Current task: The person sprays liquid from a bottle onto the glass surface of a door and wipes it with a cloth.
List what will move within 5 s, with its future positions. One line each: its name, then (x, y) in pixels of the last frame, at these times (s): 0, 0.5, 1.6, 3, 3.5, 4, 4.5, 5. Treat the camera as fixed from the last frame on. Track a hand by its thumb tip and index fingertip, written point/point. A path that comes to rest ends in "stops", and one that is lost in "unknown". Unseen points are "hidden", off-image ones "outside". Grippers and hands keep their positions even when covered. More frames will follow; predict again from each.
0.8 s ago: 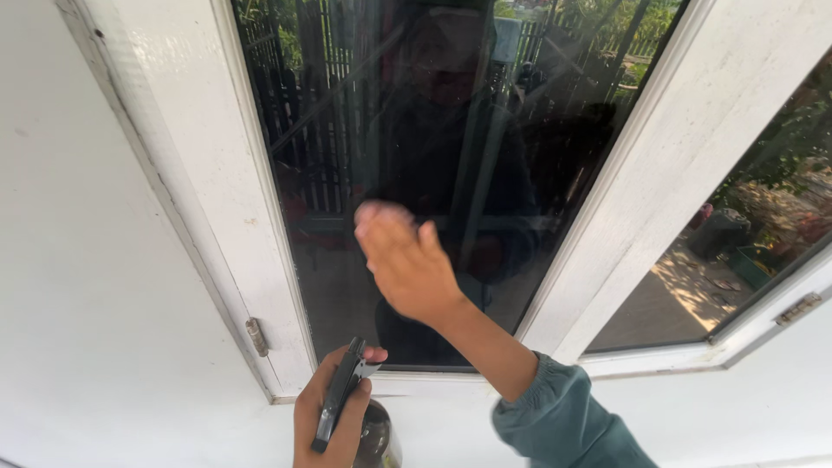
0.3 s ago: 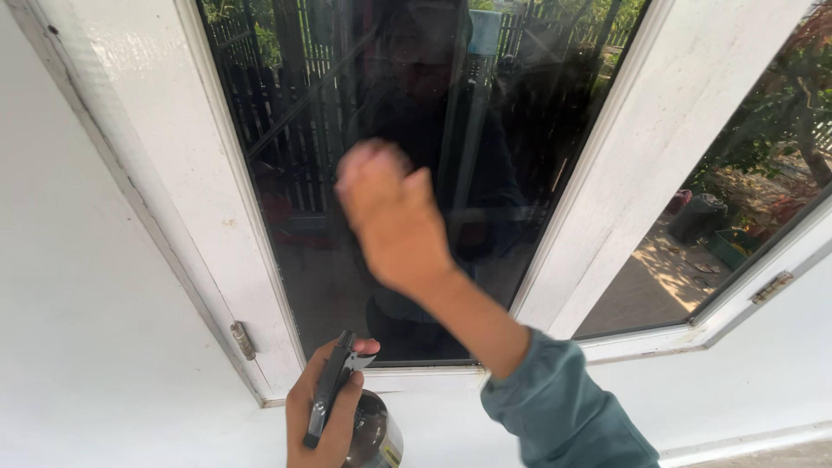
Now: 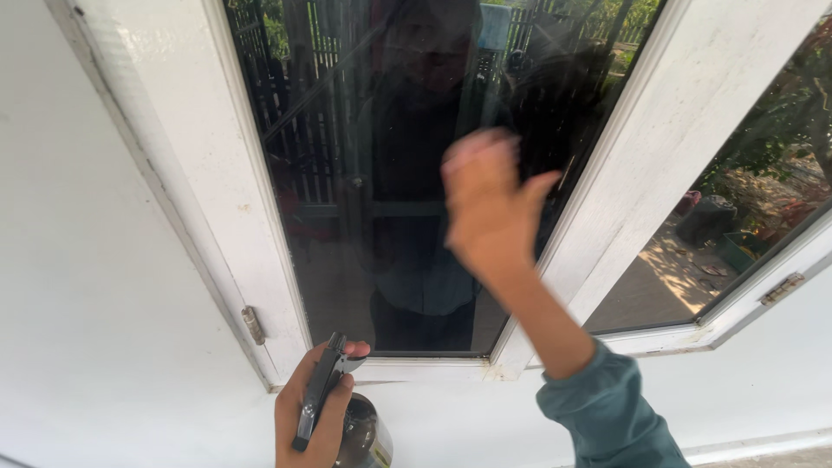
spray bottle with black trigger head: (346, 411) (354, 419) (427, 389) (595, 410) (628, 447) outside outside outside
small pinkish-brown cloth: (477, 161) (341, 282) (609, 239) (686, 432) outside outside outside outside
left hand: (344, 379)/(350, 348) (350, 382)/(356, 350) (433, 349)/(438, 323) (608, 387)/(620, 370) (647, 424)/(666, 411) outside outside outside
right hand: (461, 191)/(466, 152) (354, 306)/(335, 278) (595, 260)/(600, 225) (693, 427)/(688, 399) outside outside outside outside

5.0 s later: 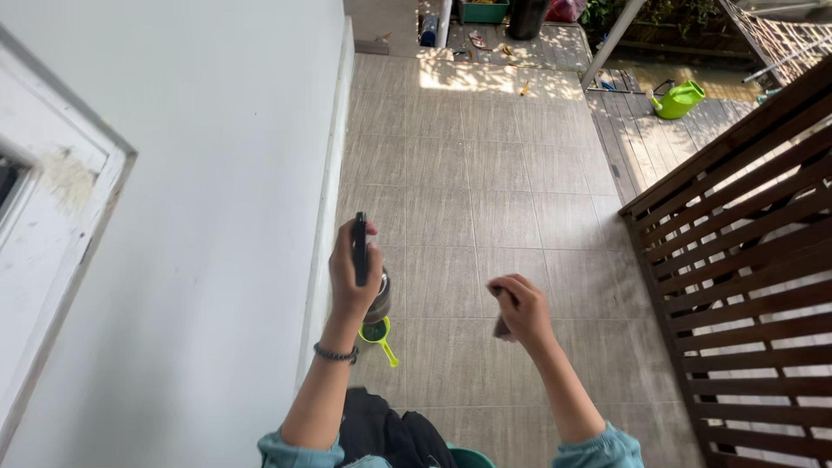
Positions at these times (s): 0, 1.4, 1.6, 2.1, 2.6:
spray bottle with black trigger head: (369, 278) (323, 266) (312, 269) (244, 300) (175, 349)
small pinkish-brown cloth: (503, 313) (417, 273) (393, 248) (346, 241) (265, 258)
left hand: (366, 241)/(364, 222) (323, 237)/(322, 212) (311, 236)/(312, 213) (234, 269)/(229, 243) (168, 316)/(160, 291)
right hand: (502, 288)/(492, 283) (408, 249)/(408, 241) (382, 223)/(381, 215) (327, 216)/(322, 211) (245, 231)/(238, 227)

